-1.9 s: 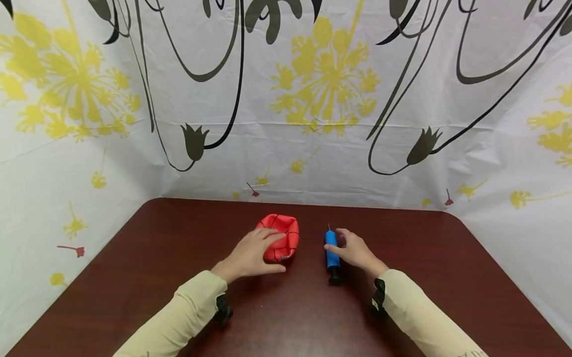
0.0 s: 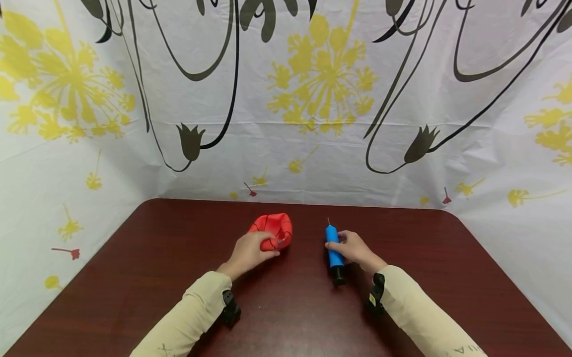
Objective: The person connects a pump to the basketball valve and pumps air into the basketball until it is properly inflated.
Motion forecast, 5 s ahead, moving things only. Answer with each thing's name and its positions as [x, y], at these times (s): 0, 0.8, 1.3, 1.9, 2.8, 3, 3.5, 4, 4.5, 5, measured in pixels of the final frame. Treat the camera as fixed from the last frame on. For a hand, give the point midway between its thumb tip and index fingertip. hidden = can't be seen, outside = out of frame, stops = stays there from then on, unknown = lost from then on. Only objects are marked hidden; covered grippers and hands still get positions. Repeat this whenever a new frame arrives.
blue hand pump: [335, 254] [331, 261] [334, 271] [328, 289] [319, 299] [319, 299] [327, 290] [327, 281] [324, 281] [323, 272]
right hand: [337, 240] [326, 250] [323, 263] [313, 281] [302, 289] [302, 288] [305, 278] [304, 274] [302, 272] [300, 266]

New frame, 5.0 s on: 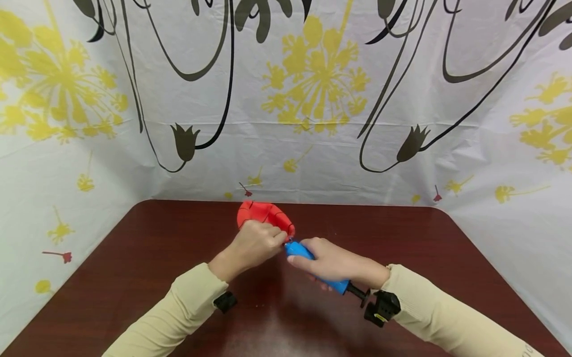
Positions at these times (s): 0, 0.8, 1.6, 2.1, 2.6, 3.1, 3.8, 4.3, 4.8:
red basketball: [265, 220] [267, 225] [272, 220] [271, 218] [258, 214] [266, 233] [250, 240] [245, 243] [236, 239]
blue hand pump: [320, 269] [326, 264] [329, 269] [327, 262] [316, 249] [316, 253] [308, 253] [304, 257] [293, 248]
left hand: [289, 243] [291, 242] [297, 245] [297, 238] [284, 232] [287, 237] [321, 256] [315, 260] [303, 251]
right hand: [298, 264] [307, 262] [306, 265] [307, 258] [326, 262] [331, 268] [325, 256] [324, 259] [335, 260]

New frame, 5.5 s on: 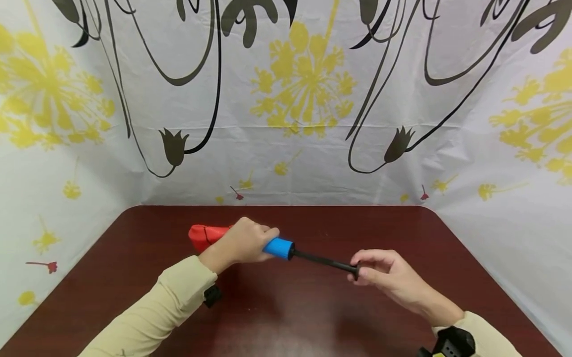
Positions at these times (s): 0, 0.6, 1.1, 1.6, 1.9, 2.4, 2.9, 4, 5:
red basketball: [214, 240] [224, 244] [209, 242] [220, 245] [211, 244] [220, 249] [226, 243] [209, 245] [224, 251]
blue hand pump: [271, 246] [284, 247] [269, 243] [280, 251] [269, 247] [275, 257] [283, 256] [266, 252] [279, 259]
left hand: [280, 249] [292, 253] [281, 249] [288, 253] [279, 251] [282, 261] [289, 259] [276, 257] [287, 262]
right hand: [359, 271] [331, 258] [363, 264] [334, 266] [361, 274] [337, 282] [327, 276] [363, 288] [326, 275]

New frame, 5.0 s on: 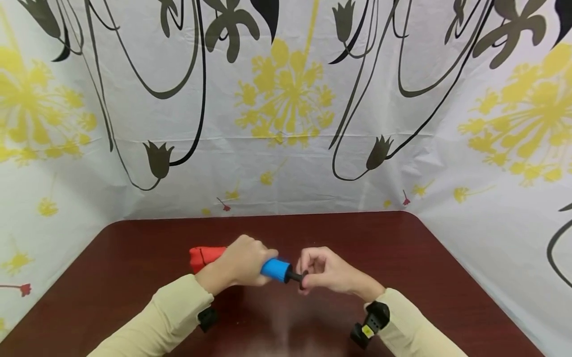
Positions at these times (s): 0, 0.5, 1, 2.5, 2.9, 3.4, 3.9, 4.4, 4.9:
red basketball: [211, 261] [194, 255] [207, 255] [198, 253] [211, 251] [200, 253] [191, 256] [206, 255] [208, 256]
blue hand pump: [266, 266] [252, 258] [263, 257] [255, 254] [265, 258] [258, 260] [248, 255] [262, 260] [261, 264]
left hand: [274, 269] [266, 262] [272, 262] [267, 259] [273, 262] [266, 265] [260, 261] [269, 262] [270, 267]
right hand: [312, 279] [341, 279] [333, 278] unknown

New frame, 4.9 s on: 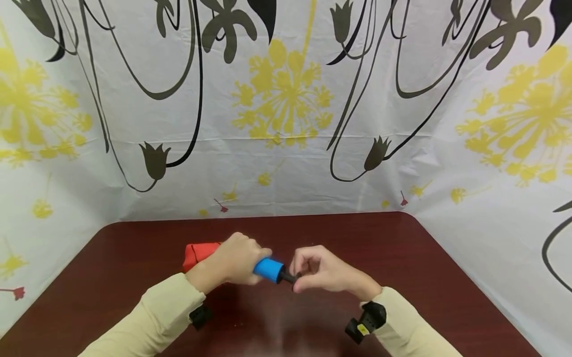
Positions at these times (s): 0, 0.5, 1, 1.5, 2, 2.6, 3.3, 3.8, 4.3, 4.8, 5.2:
red basketball: [206, 259] [194, 257] [186, 261] [204, 268] [203, 264] [198, 259] [208, 265] [193, 266] [202, 276] [214, 271] [205, 270]
blue hand pump: [259, 266] [255, 262] [246, 263] [259, 272] [258, 273] [255, 265] [261, 269] [246, 262] [249, 265] [260, 262] [258, 266]
right hand: [307, 283] [323, 286] [340, 285] [315, 290] [307, 289] [312, 286] [315, 289] [334, 285] [320, 282] [308, 275] [336, 290]

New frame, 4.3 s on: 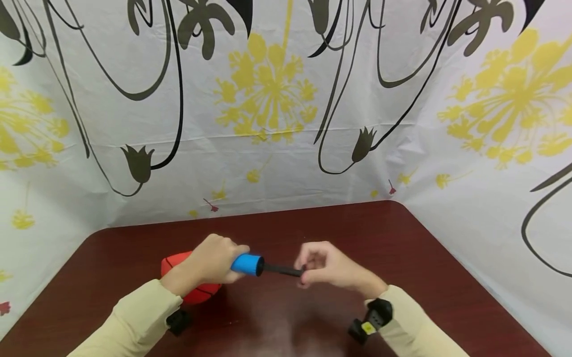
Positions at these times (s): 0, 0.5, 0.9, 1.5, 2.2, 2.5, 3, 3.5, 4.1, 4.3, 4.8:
red basketball: [190, 277] [202, 271] [193, 271] [193, 276] [193, 281] [212, 277] [201, 272] [210, 276] [212, 275] [203, 281] [211, 279]
blue hand pump: [238, 263] [249, 259] [246, 264] [239, 261] [240, 264] [257, 264] [251, 261] [254, 261] [258, 265] [247, 264] [260, 267]
left hand: [248, 266] [260, 262] [256, 265] [253, 265] [252, 268] [264, 267] [262, 265] [264, 265] [266, 268] [259, 267] [268, 270]
right hand: [309, 275] [297, 269] [325, 282] [332, 282] [337, 284] [306, 277] [338, 283] [328, 283] [316, 280] [341, 283] [318, 283]

